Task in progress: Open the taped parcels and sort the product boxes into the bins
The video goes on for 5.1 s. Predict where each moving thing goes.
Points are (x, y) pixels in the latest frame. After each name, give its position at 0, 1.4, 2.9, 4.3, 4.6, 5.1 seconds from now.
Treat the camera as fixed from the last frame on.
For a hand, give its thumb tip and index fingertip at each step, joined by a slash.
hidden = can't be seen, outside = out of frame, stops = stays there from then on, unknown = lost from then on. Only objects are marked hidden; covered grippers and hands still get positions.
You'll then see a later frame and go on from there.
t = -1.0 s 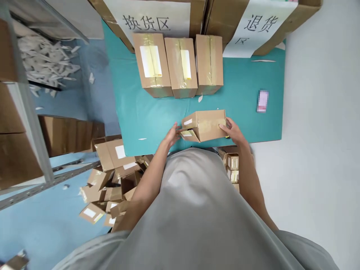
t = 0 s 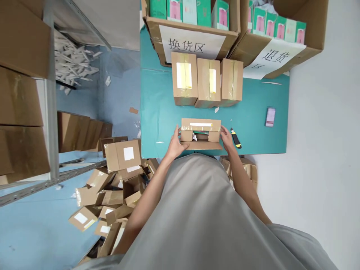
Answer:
green and pink product box: (201, 135) (201, 129) (200, 130) (218, 79) (237, 63) (232, 64)
left hand: (189, 145)/(179, 123) (191, 137)/(177, 124) (193, 137)/(193, 123) (210, 114)/(201, 104) (219, 108)/(204, 96) (212, 109)/(198, 96)

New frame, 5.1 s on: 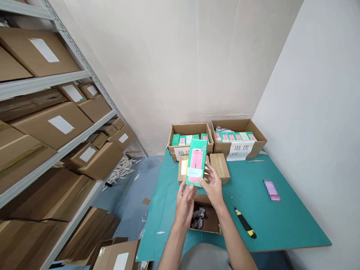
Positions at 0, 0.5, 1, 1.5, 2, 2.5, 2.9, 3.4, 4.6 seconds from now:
green and pink product box: (196, 162) (197, 163) (196, 169) (194, 175) (192, 180) (188, 179) (192, 178) (194, 175) (204, 170)
left hand: (192, 184)/(187, 178) (197, 183)/(190, 177) (192, 190)/(187, 188) (193, 204)/(184, 197) (186, 205)/(182, 197) (186, 209)/(176, 196) (188, 202)/(190, 196) (197, 200)/(185, 190) (196, 187)/(191, 184)
right hand: (199, 176)/(203, 165) (199, 181)/(206, 169) (198, 185)/(203, 173) (189, 196)/(200, 180) (193, 202)/(201, 186) (187, 199)/(195, 188) (196, 196)/(202, 186) (190, 196)/(202, 178) (206, 180)/(210, 171)

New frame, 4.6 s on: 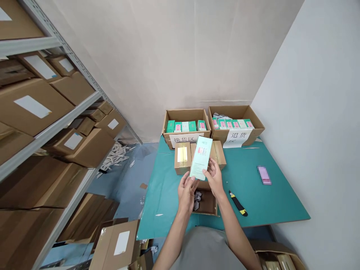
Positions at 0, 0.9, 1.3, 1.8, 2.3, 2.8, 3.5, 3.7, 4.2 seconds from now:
green and pink product box: (201, 158) (199, 156) (201, 175) (205, 169) (207, 171) (199, 173) (213, 202) (229, 202) (241, 177)
left hand: (193, 175)/(188, 172) (201, 174)/(189, 168) (197, 168)/(188, 163) (198, 181)/(189, 172) (200, 177)/(199, 169) (200, 167)/(200, 158) (204, 211)/(199, 203) (222, 212)/(215, 203) (240, 187)/(232, 184)
right hand: (203, 168)/(207, 158) (203, 165)/(209, 152) (198, 179)/(209, 163) (203, 175)/(217, 163) (213, 161)/(213, 164) (204, 177)/(197, 182) (223, 191)/(226, 186) (235, 203)/(239, 199) (245, 190)/(244, 186)

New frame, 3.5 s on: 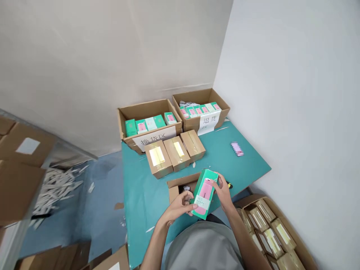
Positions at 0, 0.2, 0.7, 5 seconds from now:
cardboard parcel with paper filler: (182, 191) (182, 191) (182, 191) (158, 261)
green and pink product box: (205, 194) (219, 186) (225, 157) hidden
left hand: (199, 207)/(191, 200) (216, 198)/(207, 192) (224, 168)/(216, 168) unknown
right hand: (211, 178)/(212, 173) (225, 185)/(226, 179) (229, 170)/(226, 166) (166, 244)/(168, 246)

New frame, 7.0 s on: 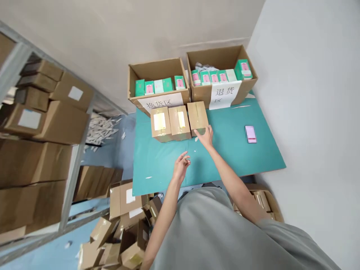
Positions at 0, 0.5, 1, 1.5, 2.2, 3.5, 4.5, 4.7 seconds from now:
taped cardboard parcel: (198, 118) (198, 116) (210, 131) (181, 165) (180, 163) stops
left hand: (188, 160)/(187, 152) (187, 162)/(185, 157) (177, 167)/(177, 162) (170, 172)/(166, 155) (171, 180)/(159, 165) (168, 170)/(169, 168) (160, 166)/(162, 166) (162, 166)/(163, 167)
right hand: (195, 130)/(204, 126) (189, 126)/(204, 117) (209, 142)/(223, 131) (190, 184)/(189, 162) (188, 174)/(181, 158) (195, 165)/(196, 162) (198, 159)/(198, 160) (197, 159)/(198, 160)

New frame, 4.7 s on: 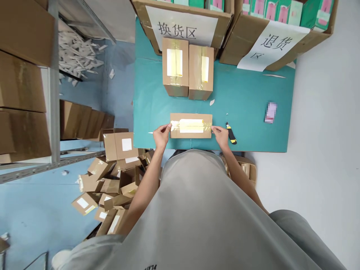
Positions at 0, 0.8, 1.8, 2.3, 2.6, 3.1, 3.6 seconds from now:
left hand: (170, 124)/(170, 125) (174, 136)/(175, 129) (174, 141)/(173, 137) (174, 132)/(173, 132) (170, 125)/(170, 127) (168, 129)/(171, 130) (174, 141)/(173, 133)
right hand: (211, 125)/(210, 127) (203, 135)/(205, 130) (208, 140)/(207, 139) (210, 131)/(210, 131) (213, 126)/(212, 129) (213, 129)/(211, 130) (205, 140)/(208, 133)

